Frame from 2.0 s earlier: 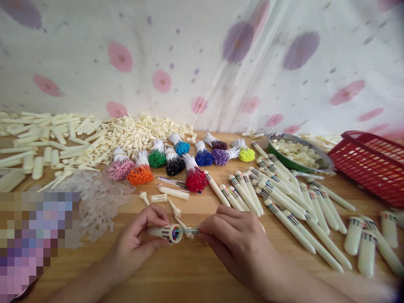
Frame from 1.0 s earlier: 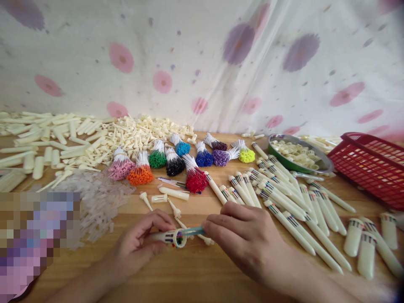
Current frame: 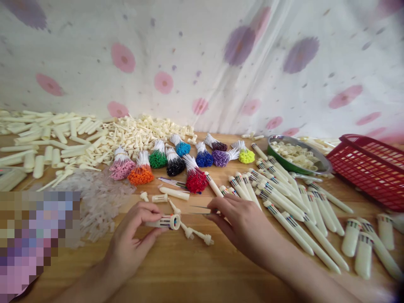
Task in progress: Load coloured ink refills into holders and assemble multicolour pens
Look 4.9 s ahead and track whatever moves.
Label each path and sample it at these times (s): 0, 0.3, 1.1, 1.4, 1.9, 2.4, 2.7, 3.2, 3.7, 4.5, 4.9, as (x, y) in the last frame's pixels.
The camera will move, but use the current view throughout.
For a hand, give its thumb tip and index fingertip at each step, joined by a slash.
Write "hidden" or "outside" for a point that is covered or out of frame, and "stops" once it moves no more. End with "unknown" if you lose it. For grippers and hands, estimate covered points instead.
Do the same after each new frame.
cream multicolour pen body: (163, 222) (159, 217) (159, 217) (159, 217) (158, 217) (158, 217) (164, 224) (170, 229) (173, 232) (165, 225) (163, 226)
yellow-tipped ink refill: hidden hidden hidden hidden hidden (258, 163) (207, 226) (202, 233) (194, 234) (180, 226) (175, 222)
left hand: (158, 222)/(159, 222) (159, 220)/(156, 216) (158, 220)/(156, 217) (159, 220)/(156, 217) (158, 219)/(156, 217) (155, 218)/(155, 217) (157, 221)/(160, 221) (162, 227)/(166, 228) (166, 229)/(171, 230) (169, 226)/(167, 225) (166, 226)/(161, 225)
right hand: (209, 214)/(211, 216) (208, 208)/(214, 207) (244, 156)/(247, 155) (248, 153)/(251, 152) (251, 156)/(254, 155) (247, 165)/(245, 178) (227, 227)/(251, 254) (214, 232)/(236, 256) (201, 237)/(213, 250) (175, 290)/(182, 217) (205, 213)/(207, 204)

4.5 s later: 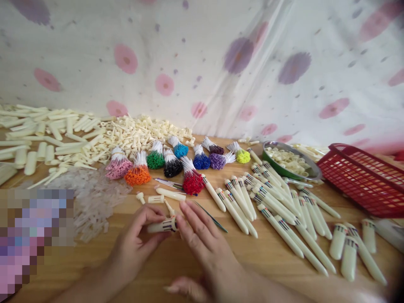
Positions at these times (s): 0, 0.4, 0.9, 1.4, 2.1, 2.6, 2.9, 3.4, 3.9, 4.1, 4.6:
cream multicolour pen body: (162, 226) (159, 227) (159, 224) (162, 224) (164, 228) (172, 226) (176, 226) (170, 226) (166, 226) (158, 225) (144, 219)
teal metal tweezers: (212, 219) (208, 215) (210, 209) (197, 229) (192, 233) (196, 233) (196, 233) (195, 232) (202, 238) (208, 209) (225, 213)
left hand: (165, 227)/(163, 226) (162, 227)/(157, 226) (161, 225)/(156, 224) (160, 224)/(158, 223) (161, 227)/(161, 229) (169, 226)/(170, 227) (168, 225)/(173, 229) (163, 224)/(167, 228) (163, 224)/(162, 225) (162, 226)/(157, 224) (145, 216)/(142, 215)
right hand: (170, 292)/(179, 217) (201, 215)/(204, 206) (207, 209)/(204, 204) (193, 232)/(190, 231) (194, 233)/(191, 238) (202, 234)/(201, 246) (203, 238)/(201, 250) (203, 239)/(195, 231) (204, 235)/(200, 233) (206, 211)/(207, 212) (193, 209)/(195, 208)

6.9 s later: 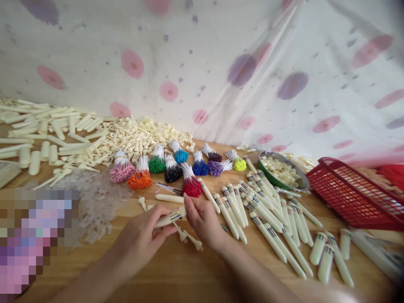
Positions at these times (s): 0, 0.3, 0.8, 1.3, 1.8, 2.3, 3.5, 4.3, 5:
cream multicolour pen body: (165, 220) (168, 215) (172, 215) (174, 221) (173, 222) (178, 224) (183, 214) (181, 214) (183, 218)
cream pen cap with stem: (182, 211) (188, 203) (189, 203) (183, 193) (180, 193) (189, 200) (193, 188) (191, 187) (194, 189)
left hand: (171, 226)/(171, 216) (157, 213)/(158, 228) (163, 224)/(160, 229) (174, 223)/(177, 239) (172, 223)/(172, 240) (174, 225)/(176, 246) (177, 228)/(182, 241) (173, 227)/(174, 242) (175, 232)/(177, 249)
right hand: (183, 198)/(190, 218) (190, 191)/(193, 212) (188, 189)/(193, 210) (198, 185)/(179, 195) (177, 197)/(166, 200) (191, 184)/(172, 198) (201, 186)/(183, 183) (191, 191)/(182, 185) (197, 187)/(182, 183)

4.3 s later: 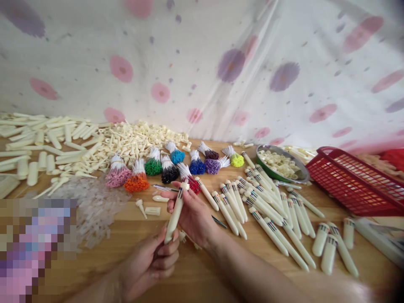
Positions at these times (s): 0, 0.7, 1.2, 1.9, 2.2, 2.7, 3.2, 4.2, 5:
cream multicolour pen body: (175, 215) (177, 218) (178, 219) (178, 219) (177, 219) (178, 219) (177, 219) (181, 220) (181, 221)
left hand: (168, 227)/(170, 243) (171, 233)/(173, 249) (172, 232)/(172, 251) (172, 235)/(176, 248) (173, 234)/(179, 248) (173, 235)/(180, 246) (173, 234)/(180, 248) (175, 236)/(182, 247) (179, 238)/(186, 248)
right hand: (183, 191)/(175, 186) (189, 187)/(175, 184) (197, 182)/(173, 184) (185, 193)/(177, 187) (181, 198)/(179, 182) (187, 192)/(178, 183) (180, 197)/(179, 180) (195, 186)/(175, 180) (194, 187)/(175, 182)

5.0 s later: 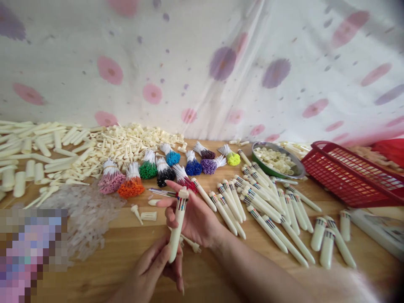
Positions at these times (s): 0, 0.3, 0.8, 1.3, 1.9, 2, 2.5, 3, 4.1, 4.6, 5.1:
cream multicolour pen body: (177, 226) (179, 231) (172, 221) (173, 221) (177, 226) (176, 223) (175, 221) (169, 221) hidden hidden hidden
left hand: (175, 244)/(183, 254) (175, 247)/(182, 260) (167, 236)/(174, 251) (167, 237)/(176, 250) (168, 238)/(177, 254) (168, 237)/(176, 252) (168, 236)/(173, 251) (162, 235)/(168, 250) (154, 225)/(160, 221) (76, 163)/(75, 159) (67, 158)/(71, 170)
right hand: (188, 191)/(169, 186) (185, 189)/(174, 192) (182, 186)/(162, 202) (193, 183)/(168, 200) (188, 185)/(176, 205) (188, 186)/(175, 205) (196, 179)/(174, 201) (183, 186)/(173, 187) (246, 174)/(246, 167) (188, 191)/(193, 201) (166, 209)/(169, 213)

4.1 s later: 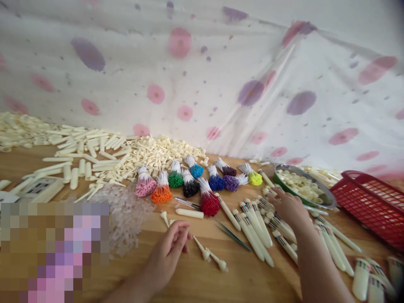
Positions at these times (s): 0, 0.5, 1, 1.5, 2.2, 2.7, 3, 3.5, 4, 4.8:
slotted cream refill holder: (174, 222) (174, 222) (174, 222) (191, 221) (197, 246) (197, 243) (196, 244) (196, 245) (196, 243) (196, 249)
cream pen barrel: hidden hidden hidden (171, 227) (179, 247) (186, 252) (181, 258) (185, 254) (185, 251) (184, 261)
left hand: (189, 232)/(191, 229) (127, 165)/(124, 162) (118, 160)/(118, 171) (170, 225)/(175, 214) (179, 250)/(188, 240) unknown
right hand: (272, 196)/(271, 188) (217, 204)/(221, 215) (196, 219)/(198, 223) (190, 224)/(186, 218) (205, 252)/(194, 237) (202, 247)/(195, 239) (200, 247)/(196, 241) (196, 237)/(205, 250) (199, 243)/(198, 238) (198, 234)/(201, 243)

